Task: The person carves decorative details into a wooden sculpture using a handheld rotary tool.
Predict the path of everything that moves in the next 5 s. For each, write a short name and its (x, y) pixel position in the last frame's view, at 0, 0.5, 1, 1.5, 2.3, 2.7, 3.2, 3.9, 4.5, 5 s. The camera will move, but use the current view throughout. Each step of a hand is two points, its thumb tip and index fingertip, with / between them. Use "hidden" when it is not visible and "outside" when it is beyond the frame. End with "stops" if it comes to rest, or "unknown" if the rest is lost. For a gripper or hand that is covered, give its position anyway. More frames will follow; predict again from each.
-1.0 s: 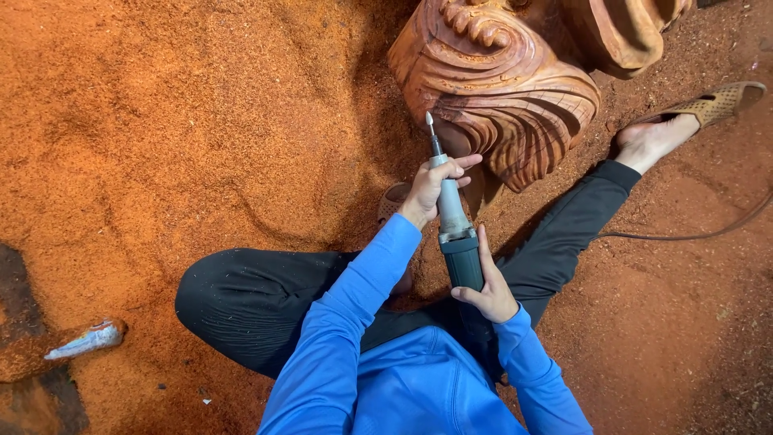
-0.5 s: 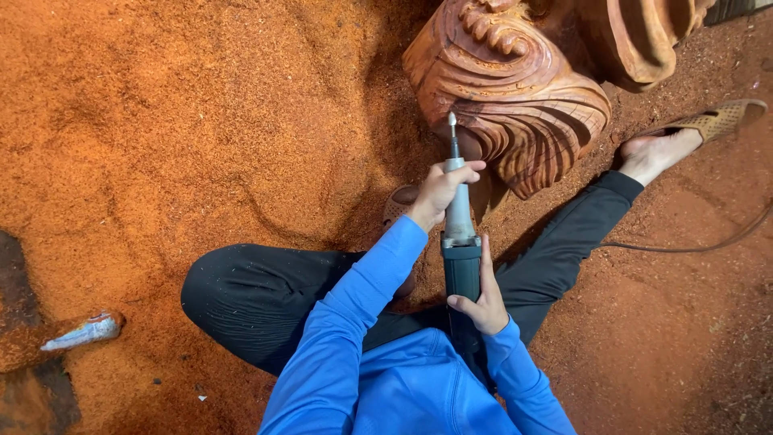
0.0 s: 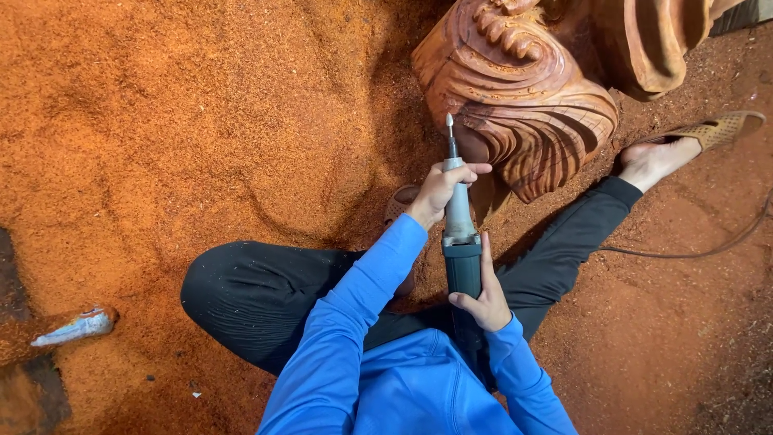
green and silver rotary grinder: (460, 238) (458, 238) (456, 235) (456, 232) (459, 232) (451, 230) (453, 228) (446, 225) (450, 229) (445, 233)
left hand: (476, 178)/(482, 177) (483, 174)/(486, 170) (476, 173)/(486, 168) (480, 166)/(481, 164) (482, 171)/(486, 172) (473, 164)/(470, 166) (486, 165)/(480, 165) (472, 159)/(472, 159) (479, 161)/(472, 163) (466, 167)/(461, 169)
right hand: (448, 296)/(484, 232) (443, 296)/(486, 233) (446, 293)/(483, 230) (443, 293)/(487, 229) (449, 293)/(487, 230) (444, 291)/(484, 225) (436, 287)/(482, 225) (429, 281)/(474, 221) (432, 286)/(477, 223) (432, 289)/(473, 226)

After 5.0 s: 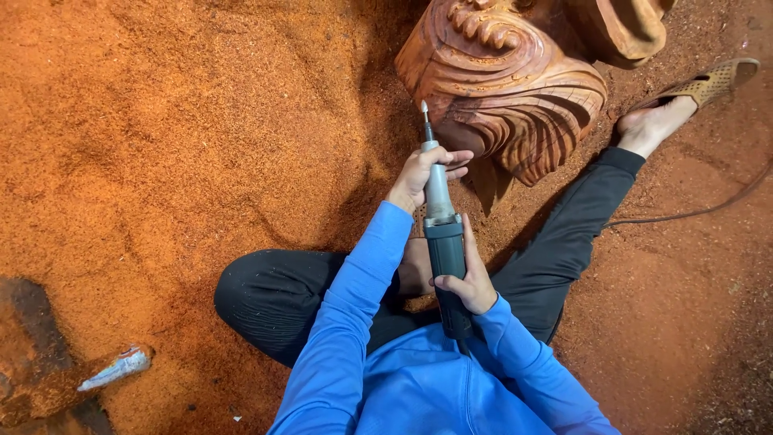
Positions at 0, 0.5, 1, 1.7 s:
green and silver rotary grinder: (442, 221) (456, 222) (463, 226) (463, 230)
left hand: (451, 153)/(448, 156) (472, 156)/(470, 156) (479, 162)/(479, 157) (478, 165)/(481, 159)
right hand: (437, 277)/(469, 210) (448, 282)/(481, 213) (457, 284)/(490, 219) (461, 291)/(490, 226)

